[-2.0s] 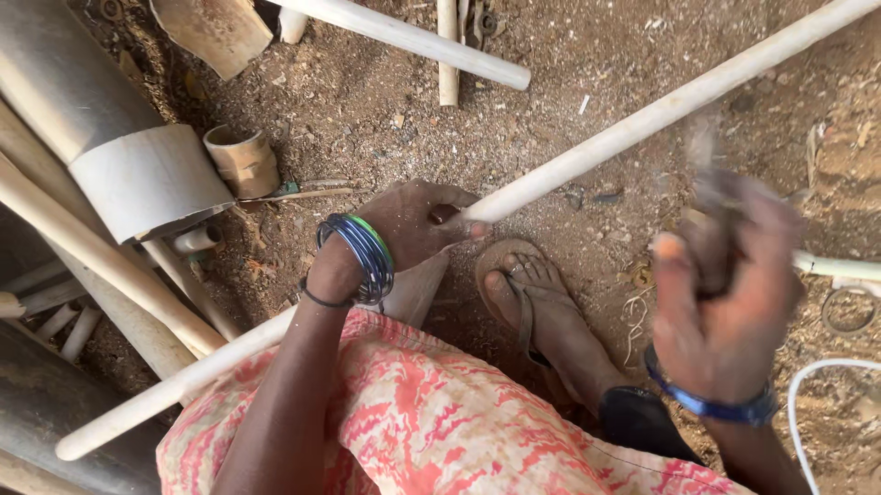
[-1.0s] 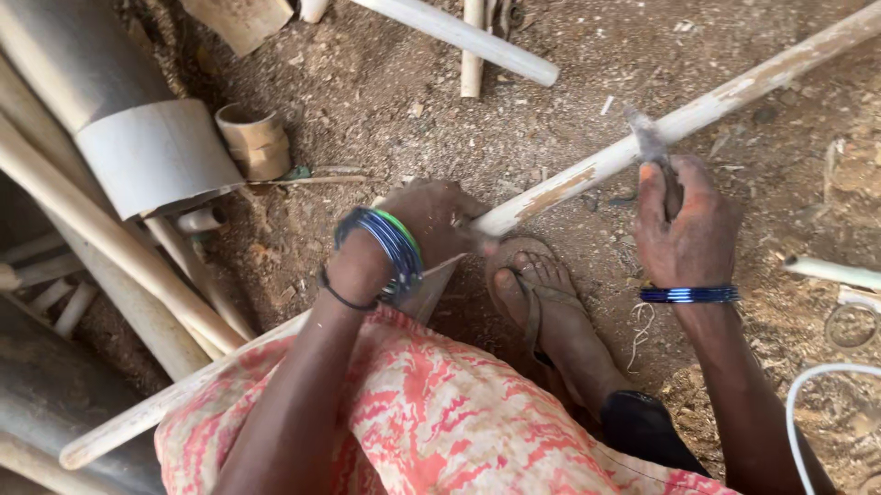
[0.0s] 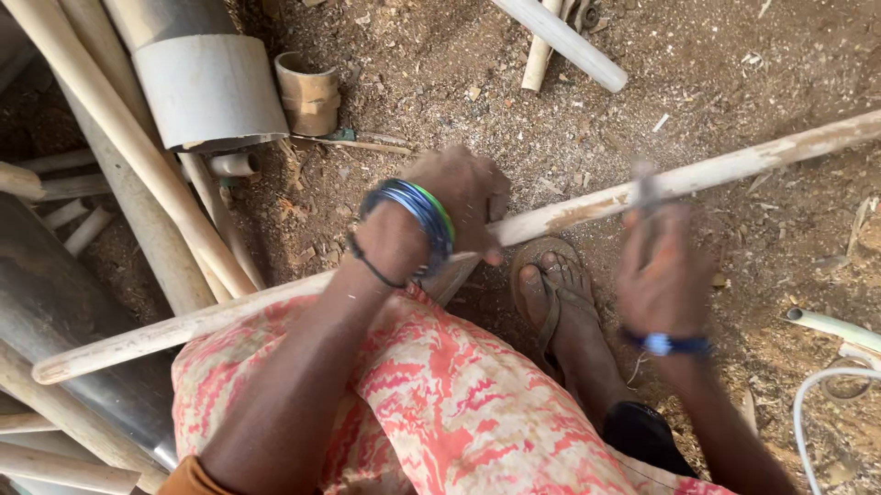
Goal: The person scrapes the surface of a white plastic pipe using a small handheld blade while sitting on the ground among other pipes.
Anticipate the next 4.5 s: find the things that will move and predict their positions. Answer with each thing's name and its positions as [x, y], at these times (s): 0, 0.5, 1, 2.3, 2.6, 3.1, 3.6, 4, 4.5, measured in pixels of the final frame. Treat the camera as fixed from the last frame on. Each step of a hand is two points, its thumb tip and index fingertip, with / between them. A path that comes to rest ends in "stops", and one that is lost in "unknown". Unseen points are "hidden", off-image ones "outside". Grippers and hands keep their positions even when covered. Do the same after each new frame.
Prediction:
long white plastic pipe with brown stains: [534, 224] [554, 220] [528, 225] [533, 221] [537, 220] [544, 218] [544, 225] [549, 221] [557, 219]
small metal scraping knife: [647, 209] [555, 244] [619, 220] [566, 242] [635, 231] [620, 239] [695, 213] [636, 215] [697, 227]
left hand: [500, 263]/[492, 222] [495, 258]/[486, 228] [502, 256]/[493, 222] [507, 250]/[492, 209] [505, 251]/[494, 216] [507, 235]/[495, 210] [517, 254]/[492, 218] [514, 246]/[498, 219] [519, 240]/[506, 219]
right hand: [630, 216]/[639, 220] [552, 267]/[566, 259] [602, 228]/[619, 222] [567, 263]/[588, 251] [620, 254]/[634, 256] [609, 254]/[629, 255] [681, 216]/[689, 241] [629, 223]/[643, 233] [670, 225]/[678, 239]

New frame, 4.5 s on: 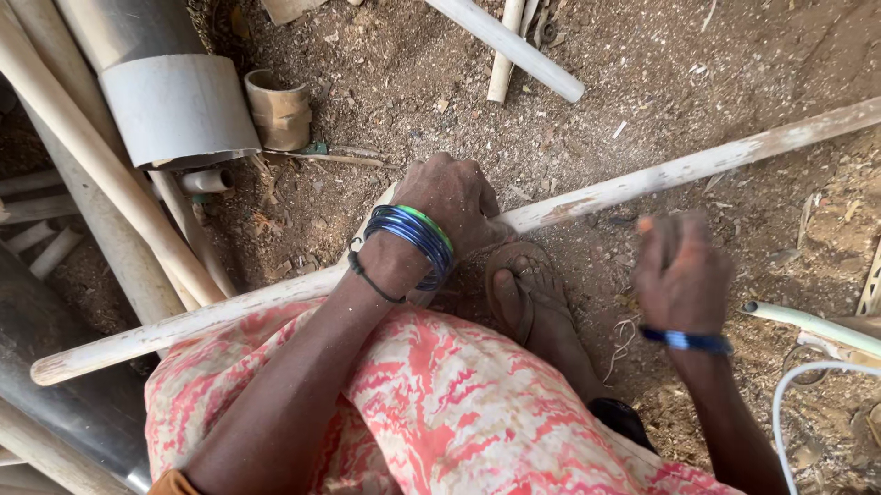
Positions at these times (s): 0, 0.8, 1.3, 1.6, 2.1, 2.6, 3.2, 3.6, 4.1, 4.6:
long white plastic pipe with brown stains: [537, 216] [535, 216] [537, 219] [544, 221] [535, 221] [534, 223] hidden hidden hidden [593, 297]
small metal scraping knife: [666, 220] [611, 241] [598, 240] [552, 251] [652, 209] [552, 253] hidden hidden hidden hidden
left hand: [502, 237]/[489, 218] [508, 236]/[493, 215] [503, 234]/[498, 217] [513, 239]/[499, 217] [509, 239]/[499, 217] [506, 242]/[499, 221] [523, 434]/[512, 431] [536, 410]/[526, 397] [538, 400]/[529, 375] [574, 331]/[554, 296]
right hand: [642, 219]/[649, 232] [598, 249]/[607, 253] [592, 239]/[610, 244] [570, 258]/[588, 258] [620, 216]/[628, 232] [572, 267]/[591, 274] [705, 293]/[706, 316] [725, 290]/[724, 307] [718, 316]/[720, 331] [734, 330]/[739, 344]

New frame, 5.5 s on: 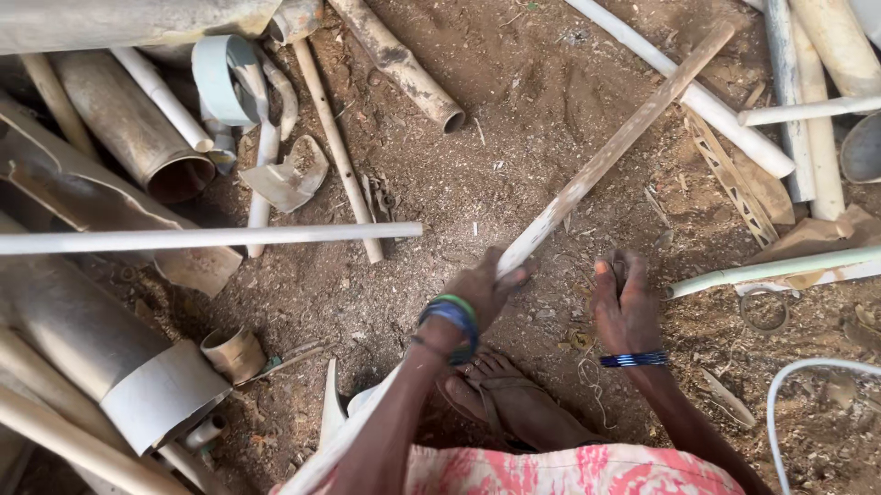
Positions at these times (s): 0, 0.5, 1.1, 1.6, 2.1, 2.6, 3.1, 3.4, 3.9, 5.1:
long white plastic pipe with brown stains: [443, 330] [337, 392] [365, 373] [367, 374] [363, 372] [360, 371] [367, 371] stops
small metal scraping knife: [618, 268] [549, 261] [585, 237] [602, 209] [582, 209] [507, 272] [481, 310] [566, 230] [609, 196] [588, 209]
left hand: [524, 273]/[503, 260] [418, 333]/[405, 333] [442, 337]/[420, 323] [435, 342]/[417, 334] [425, 341]/[406, 338] [422, 339]/[404, 338] [427, 341]/[409, 330] [435, 339]/[416, 322] stops
right hand: [605, 262]/[610, 260] [549, 267]/[553, 260] [576, 242]/[579, 251] [595, 222]/[599, 239] [579, 214]/[583, 227] [509, 281]/[516, 279] [484, 311]/[493, 308] [561, 237]/[570, 252] [599, 205]/[603, 222] [584, 218]/[586, 223]

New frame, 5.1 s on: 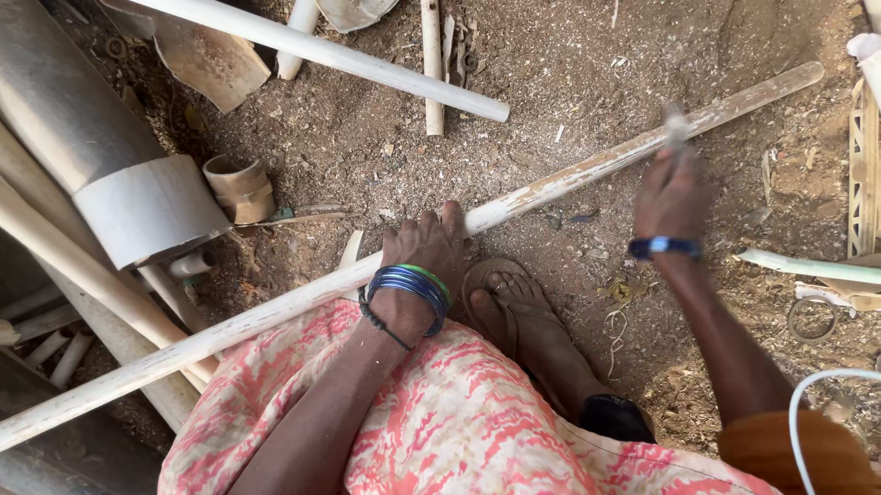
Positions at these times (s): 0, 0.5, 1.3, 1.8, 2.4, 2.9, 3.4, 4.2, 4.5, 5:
small metal scraping knife: [676, 139] [679, 143] [591, 191] [528, 231] [600, 197] [616, 186] [577, 196] [684, 143] [622, 173] [633, 168]
left hand: [468, 239]/[448, 216] [467, 240]/[455, 219] [465, 243]/[458, 213] [470, 244]/[463, 214] [479, 238]/[475, 212] [467, 242]/[466, 206] [494, 254]/[465, 212] [500, 238]/[462, 217] [497, 240]/[458, 224] [497, 243]/[462, 230]
right hand: [669, 148]/[664, 155] [671, 153]/[670, 164] [586, 201]/[594, 186] [539, 241]/[544, 229] [605, 211]/[608, 224] [617, 204]/[623, 208] [581, 204]/[588, 208] [683, 151]/[671, 162] [623, 186]/[625, 174] [631, 183]/[637, 184]

